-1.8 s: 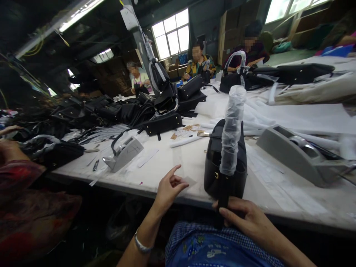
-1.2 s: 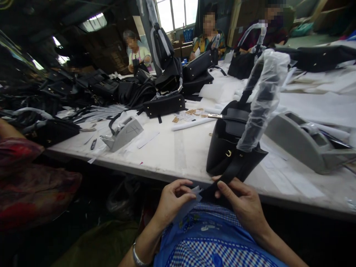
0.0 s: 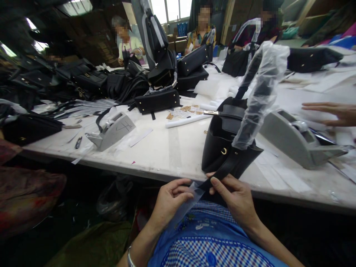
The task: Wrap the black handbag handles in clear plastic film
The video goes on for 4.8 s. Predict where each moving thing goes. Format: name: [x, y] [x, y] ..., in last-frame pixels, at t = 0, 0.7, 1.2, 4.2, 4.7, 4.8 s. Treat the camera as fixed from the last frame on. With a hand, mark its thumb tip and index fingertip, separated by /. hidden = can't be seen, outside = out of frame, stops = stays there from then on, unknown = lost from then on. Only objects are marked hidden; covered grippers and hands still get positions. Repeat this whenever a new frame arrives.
black handbag with wrapped handles: [231, 141] [233, 133] [228, 140] [221, 141] stops
clear plastic sleeve: [186, 205] [218, 183] [216, 184] [205, 172] [206, 179] [205, 178]
left hand: [193, 194]/[190, 182] [226, 161]/[217, 151] [219, 174]/[218, 170] [210, 178]/[201, 178] [211, 181]/[208, 182] [209, 181]/[207, 182]
right hand: [211, 180]/[211, 192] [230, 171]/[223, 169] [224, 166]/[221, 174] [326, 169]/[314, 171] [210, 171]/[212, 181] [212, 173]/[214, 182]

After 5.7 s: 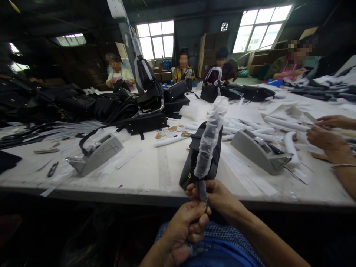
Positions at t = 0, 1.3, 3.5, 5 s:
black handbag with wrapped handles: [201, 158] [205, 158] [199, 149] [199, 156]
clear plastic sleeve: hidden hidden [155, 167] [179, 226]
left hand: [207, 203]/[207, 211] [205, 186]/[212, 193] [163, 155]/[160, 156] [185, 212]/[182, 210]

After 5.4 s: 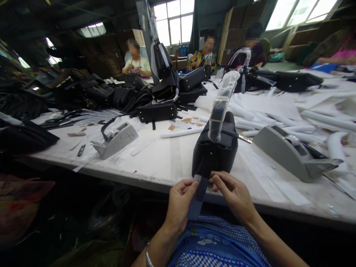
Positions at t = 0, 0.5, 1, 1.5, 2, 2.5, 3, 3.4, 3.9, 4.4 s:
black handbag with wrapped handles: [215, 149] [214, 142] [213, 142] [215, 146] [216, 146] [218, 147] [217, 146] [217, 148] stops
clear plastic sleeve: [197, 197] [202, 176] [202, 173] [205, 176] [204, 172] [204, 172] [205, 171] [206, 175] [205, 178] [210, 180]
left hand: [198, 182]/[199, 183] [201, 162]/[201, 160] [202, 175]/[204, 170] [205, 189]/[212, 179] [212, 177]/[205, 176] [213, 179]/[202, 177] [213, 179]/[203, 178] [211, 181]/[203, 174] [209, 183]/[209, 180] [212, 182]/[214, 192]
right hand: [211, 178]/[207, 177] [206, 166]/[205, 169] [204, 162]/[207, 175] [207, 166]/[208, 180] [227, 164]/[225, 174] [321, 146]/[316, 153] [342, 173]/[343, 176] [259, 183]/[255, 188] [210, 172]/[211, 179] [208, 175]/[204, 175]

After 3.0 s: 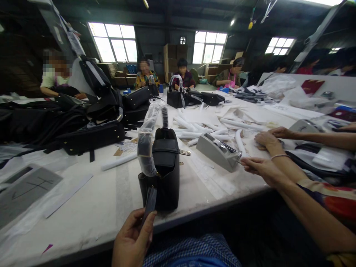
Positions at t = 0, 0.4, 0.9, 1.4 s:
clear plastic sleeve: [150, 205] [152, 208] [150, 215] [155, 216]
left hand: [156, 214]/[150, 213] [156, 216]/[152, 206] [152, 222]/[156, 213] [154, 220]/[162, 228]
right hand: [242, 162]/[244, 163] [196, 199]/[196, 203] [152, 207]/[157, 213] [152, 210]/[150, 210]

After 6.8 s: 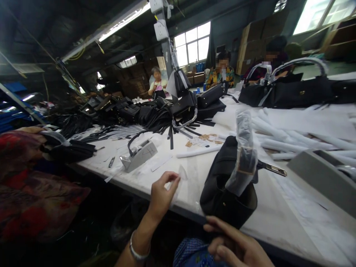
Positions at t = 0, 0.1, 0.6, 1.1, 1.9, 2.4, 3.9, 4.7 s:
clear plastic sleeve: [179, 182] [191, 213] [200, 260] outside [189, 266] [212, 224] [210, 232] [211, 215]
left hand: [177, 178]/[176, 178] [189, 201]/[187, 201] [203, 247]/[203, 243] [196, 250]/[193, 252] [197, 245]/[196, 246] [214, 203]/[214, 204] [215, 220]/[213, 213] [213, 220]/[205, 210]

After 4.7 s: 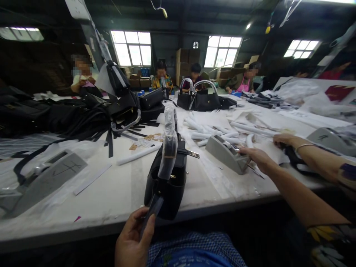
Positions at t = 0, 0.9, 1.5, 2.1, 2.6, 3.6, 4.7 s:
black handbag with wrapped handles: [167, 176] [168, 175] [166, 171] [165, 173] [168, 172] [180, 151] [176, 162]
clear plastic sleeve: [153, 211] [155, 214] [152, 227] [155, 230] [160, 231] [139, 186] hidden
left hand: [153, 215]/[148, 210] [156, 215]/[150, 211] [153, 223]/[156, 219] [160, 230]/[162, 240] [161, 235]/[164, 241] [148, 191]/[128, 170] [74, 178]/[70, 178]
right hand: [238, 147]/[239, 151] [214, 196]/[212, 200] [156, 213]/[157, 224] [154, 214]/[149, 220] [151, 230]/[151, 236] [178, 94]/[178, 99] [149, 204]/[159, 218]

